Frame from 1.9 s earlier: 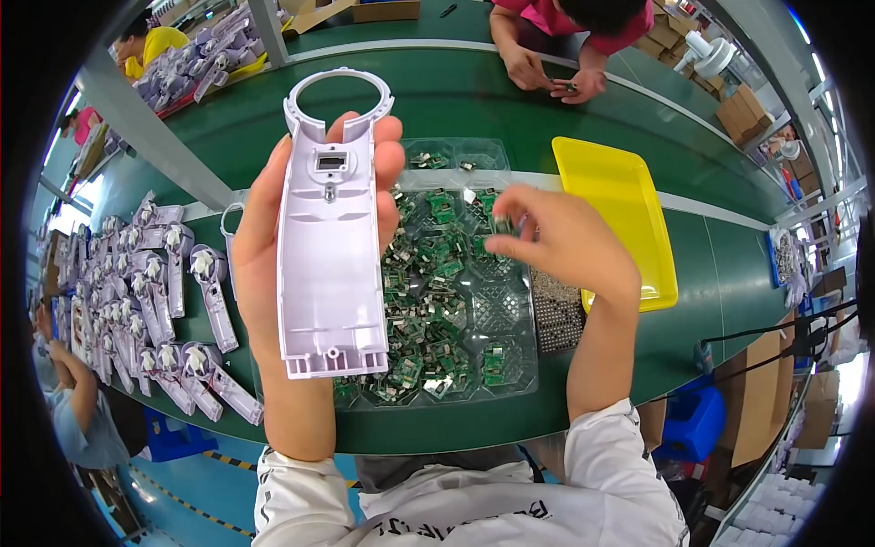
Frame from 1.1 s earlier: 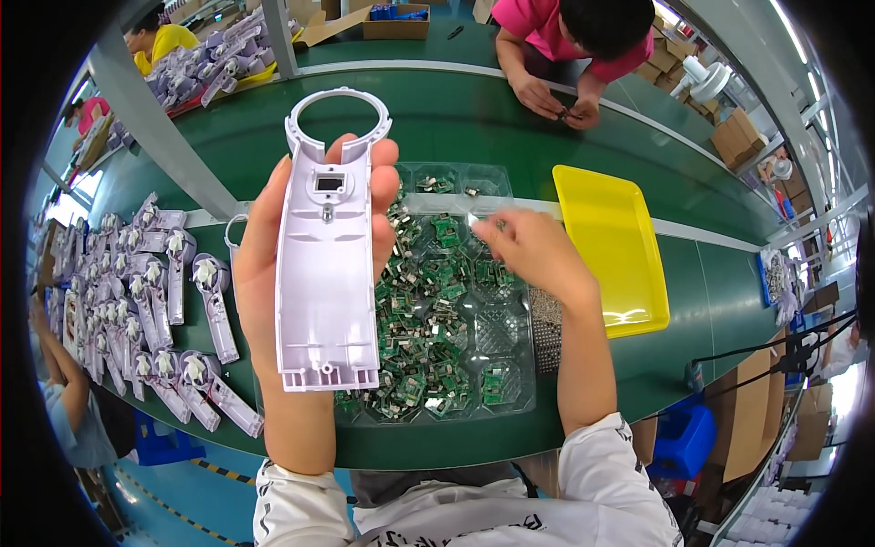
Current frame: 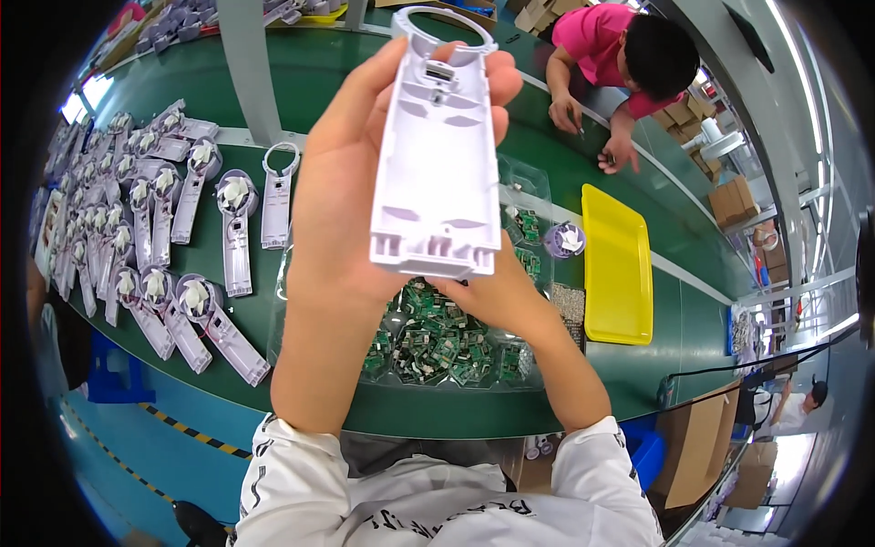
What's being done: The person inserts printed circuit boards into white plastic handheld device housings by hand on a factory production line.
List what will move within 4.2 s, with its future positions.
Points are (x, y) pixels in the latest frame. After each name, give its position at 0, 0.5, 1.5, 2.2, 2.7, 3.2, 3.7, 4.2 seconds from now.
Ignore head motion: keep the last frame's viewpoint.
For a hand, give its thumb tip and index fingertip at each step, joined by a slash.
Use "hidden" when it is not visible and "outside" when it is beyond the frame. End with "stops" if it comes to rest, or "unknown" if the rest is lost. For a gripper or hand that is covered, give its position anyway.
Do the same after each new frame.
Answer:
white plastic housing with ring top: (437, 144) (482, 181) (511, 229) (519, 223) (513, 219) (525, 232) (525, 232) (519, 228)
small green circuit board: hidden (563, 210) (612, 220) (576, 207) (568, 199) (581, 212) (576, 207) (585, 217)
left hand: (386, 53)/(479, 46) (435, 87)/(509, 84) (485, 152)/(543, 156) (487, 151)/(541, 149) (488, 142)/(537, 149) (497, 153)/(548, 158) (498, 154)/(544, 158) (490, 156)/(541, 159)
right hand: (435, 277)/(432, 243) (571, 220)/(569, 180) (626, 239)/(606, 192) (596, 211)/(579, 173) (567, 217)/(574, 175) (577, 237)/(583, 187) (573, 232)/(578, 184) (572, 245)/(602, 185)

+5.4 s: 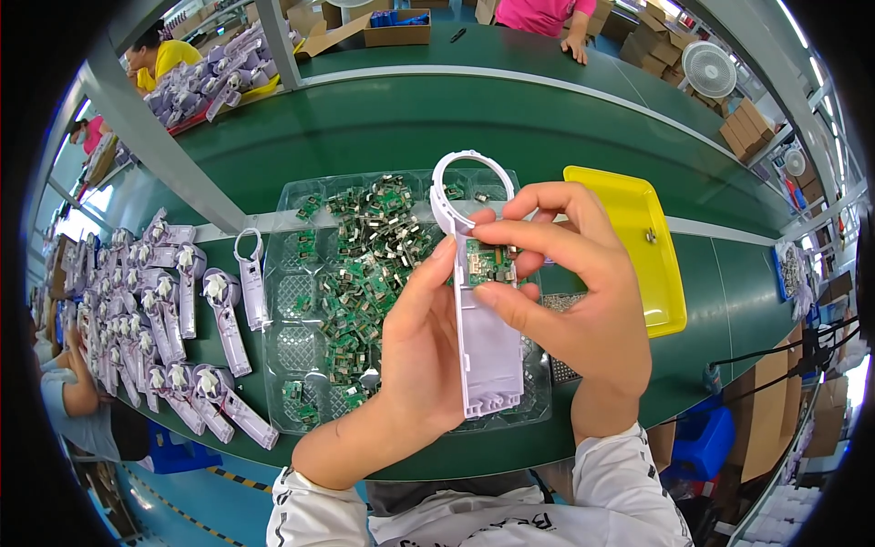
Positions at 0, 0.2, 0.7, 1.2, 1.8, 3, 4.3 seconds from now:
white plastic housing with ring top: (481, 294) (483, 296) (483, 299) (482, 298) (489, 298) (454, 313) (476, 341)
small green circuit board: (489, 264) (490, 265) (491, 275) (490, 280) (502, 295) (452, 247) (455, 261)
left hand: (439, 241)/(497, 216) (442, 244)/(498, 218) (435, 251)/(494, 227) (437, 254)/(497, 225) (444, 265)/(496, 223) (386, 232)/(477, 214) (400, 216)/(477, 212)
right hand: (494, 298)/(492, 235) (492, 302)/(497, 243) (501, 304)/(500, 249) (495, 311)/(500, 255) (510, 326)/(509, 269) (515, 261)/(480, 211) (450, 273)/(442, 235)

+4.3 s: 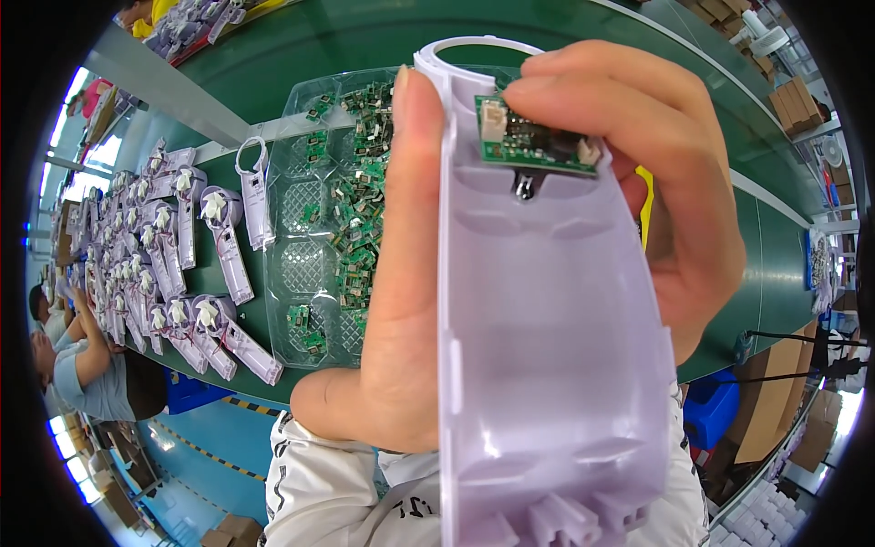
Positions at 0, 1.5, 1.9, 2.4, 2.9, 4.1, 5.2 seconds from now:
white plastic housing with ring top: (540, 267) (513, 268) (519, 270) (530, 285) (531, 279) (520, 266) (541, 237)
small green circuit board: (536, 137) (521, 203) (520, 254) (520, 280) (518, 279) (511, 244) (673, 163)
left hand: (443, 75)/(547, 92) (390, 149)/(557, 137) (378, 209)/(523, 161) (376, 257)/(530, 179) (373, 253)/(531, 182) (407, 196)/(542, 142) (507, 148)/(577, 155)
right hand: (524, 158)/(521, 92) (515, 214)/(563, 151) (555, 257)/(570, 226) (539, 270)/(602, 296) (543, 251)/(597, 294) (516, 214)/(580, 216) (682, 199)/(703, 153)

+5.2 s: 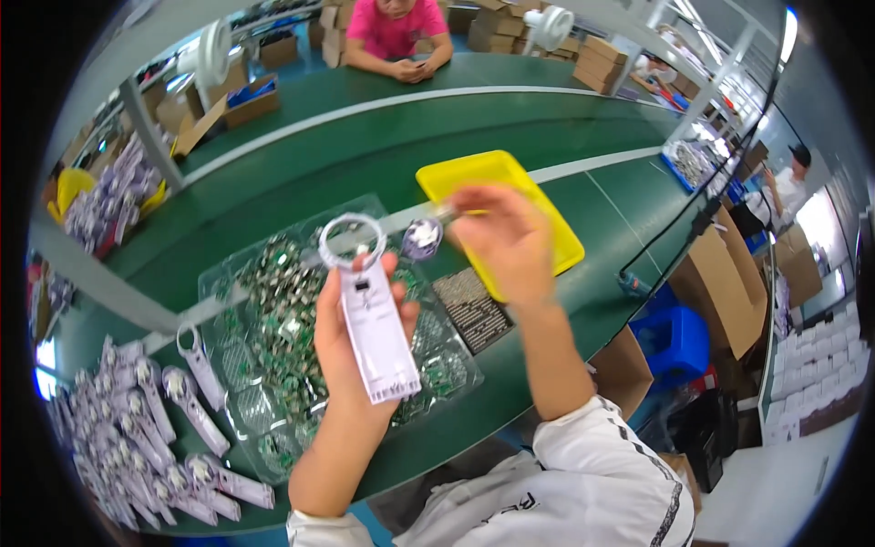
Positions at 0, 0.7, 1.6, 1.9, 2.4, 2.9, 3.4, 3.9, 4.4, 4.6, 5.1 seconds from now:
white plastic housing with ring top: (370, 310) (213, 307) (253, 293) (326, 298) (343, 298) (359, 303) (344, 302) (300, 318) (301, 295) (283, 295) (274, 296)
small green circuit board: (446, 212) (562, 241) stops
small green circuit board: hidden hidden (386, 256) (370, 231) (429, 188) (405, 218) (347, 235) (351, 240) (366, 201) (366, 197) (380, 187)
left hand: (327, 270)/(367, 252) (160, 267)/(189, 234) (196, 255)/(229, 220) (274, 260)/(311, 238) (293, 257)/(333, 231) (305, 265)/(350, 239) (294, 264)/(338, 242) (271, 269)/(320, 242) (274, 263)/(324, 237) (258, 264)/(305, 236) (248, 258)/(296, 228)
right hand: (453, 233)/(459, 191) (374, 298)/(362, 282) (400, 247)/(385, 240) (377, 252)/(367, 204) (465, 183)/(408, 159) (433, 187)/(413, 164) (368, 249)/(350, 210) (368, 268)/(336, 232) (365, 239)/(354, 185) (365, 234)/(355, 185) (376, 223)/(362, 175)

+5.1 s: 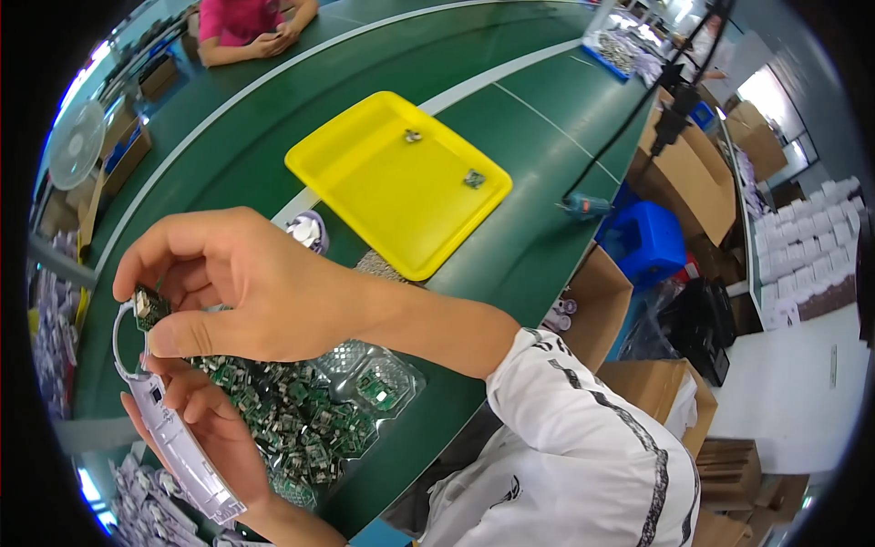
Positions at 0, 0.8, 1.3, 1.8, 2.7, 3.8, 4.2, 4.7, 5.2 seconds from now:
white plastic housing with ring top: (167, 427) (168, 431) (160, 422) (161, 426) (184, 426) (227, 408) stops
small green circuit board: (149, 308) (331, 237) (134, 341) (134, 366) (169, 386) (178, 357) (196, 382) (204, 382) (203, 396)
left hand: (131, 402)/(144, 351) (133, 414)/(142, 365) (126, 407)/(135, 359) (129, 414)/(138, 365) (135, 412)/(146, 366) (172, 391)/(190, 346) (173, 386)/(191, 343) (173, 386)/(191, 339) (178, 394)/(203, 351)
right hand: (162, 362)/(130, 302) (329, 247)/(323, 220) (140, 386)/(118, 320) (152, 407)/(119, 350) (197, 394)/(123, 353) (206, 392)/(170, 331) (227, 402)/(192, 372) (236, 397)/(198, 372) (230, 410)/(192, 377)

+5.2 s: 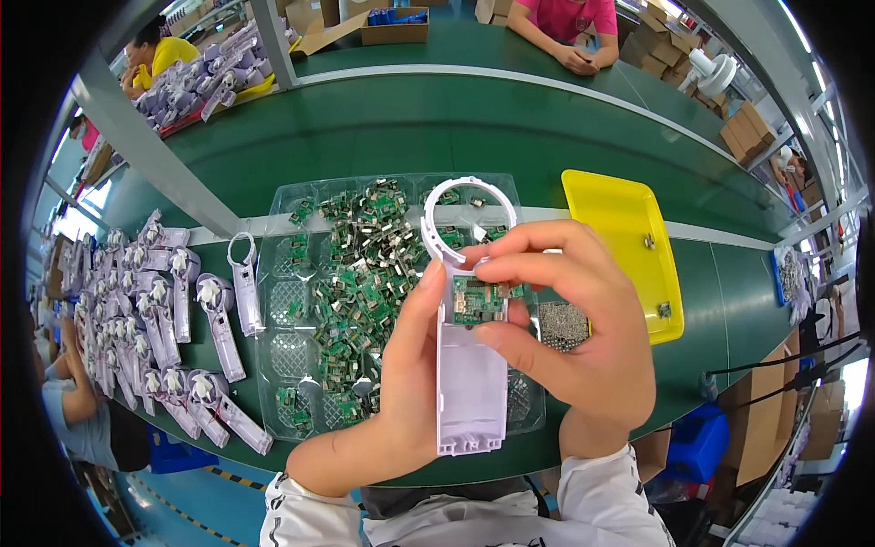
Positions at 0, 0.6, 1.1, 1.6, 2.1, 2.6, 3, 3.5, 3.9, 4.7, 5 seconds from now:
white plastic housing with ring top: (472, 328) (474, 329) (454, 331) (452, 353) (453, 337) (453, 362) (456, 361) (455, 362) (448, 356) (446, 350) (441, 341)
small green circuit board: (479, 301) (482, 306) (452, 277) (437, 268) (446, 260) (457, 332) (462, 340) (459, 337) (449, 318) (440, 294) (436, 287)
left hand: (429, 268)/(490, 263) (426, 273)/(492, 269) (381, 239)/(468, 235) (343, 234)/(468, 223) (336, 227)/(462, 207) (383, 287)/(476, 264) (368, 307)/(465, 277) (377, 305)/(467, 274) (361, 280)/(466, 262) (353, 264)/(454, 258) (354, 259)/(453, 259)
right hand: (490, 333)/(493, 279) (488, 338)/(488, 274) (531, 272)/(476, 242) (473, 301)/(467, 229) (453, 293)/(482, 201) (473, 352)/(469, 278) (464, 358)/(453, 324) (446, 360)/(447, 359) (452, 342)/(435, 298) (447, 319)/(443, 286) (445, 315)/(444, 276)

